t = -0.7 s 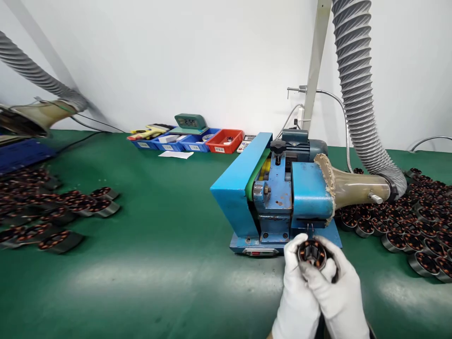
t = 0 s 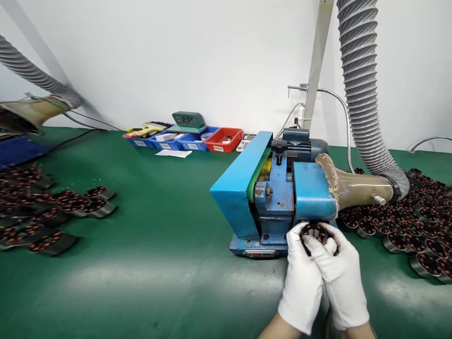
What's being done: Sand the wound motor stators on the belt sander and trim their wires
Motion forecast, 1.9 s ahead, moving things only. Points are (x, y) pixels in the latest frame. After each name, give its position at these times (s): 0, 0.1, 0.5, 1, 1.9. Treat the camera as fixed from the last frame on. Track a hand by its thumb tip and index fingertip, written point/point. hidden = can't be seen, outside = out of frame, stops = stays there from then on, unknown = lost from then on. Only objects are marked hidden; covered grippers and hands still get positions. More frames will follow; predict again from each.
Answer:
black motor stator with copper windings: (314, 237) (314, 239) (320, 315) (322, 324) (316, 238)
left hand: (330, 237)/(309, 226) (325, 247)/(308, 232) (332, 323)/(326, 285) (334, 316)/(320, 283) (317, 237)/(310, 226)
right hand: (306, 234)/(310, 226) (305, 245)/(311, 233) (332, 284)/(335, 285) (348, 255)/(343, 252) (308, 239)/(314, 228)

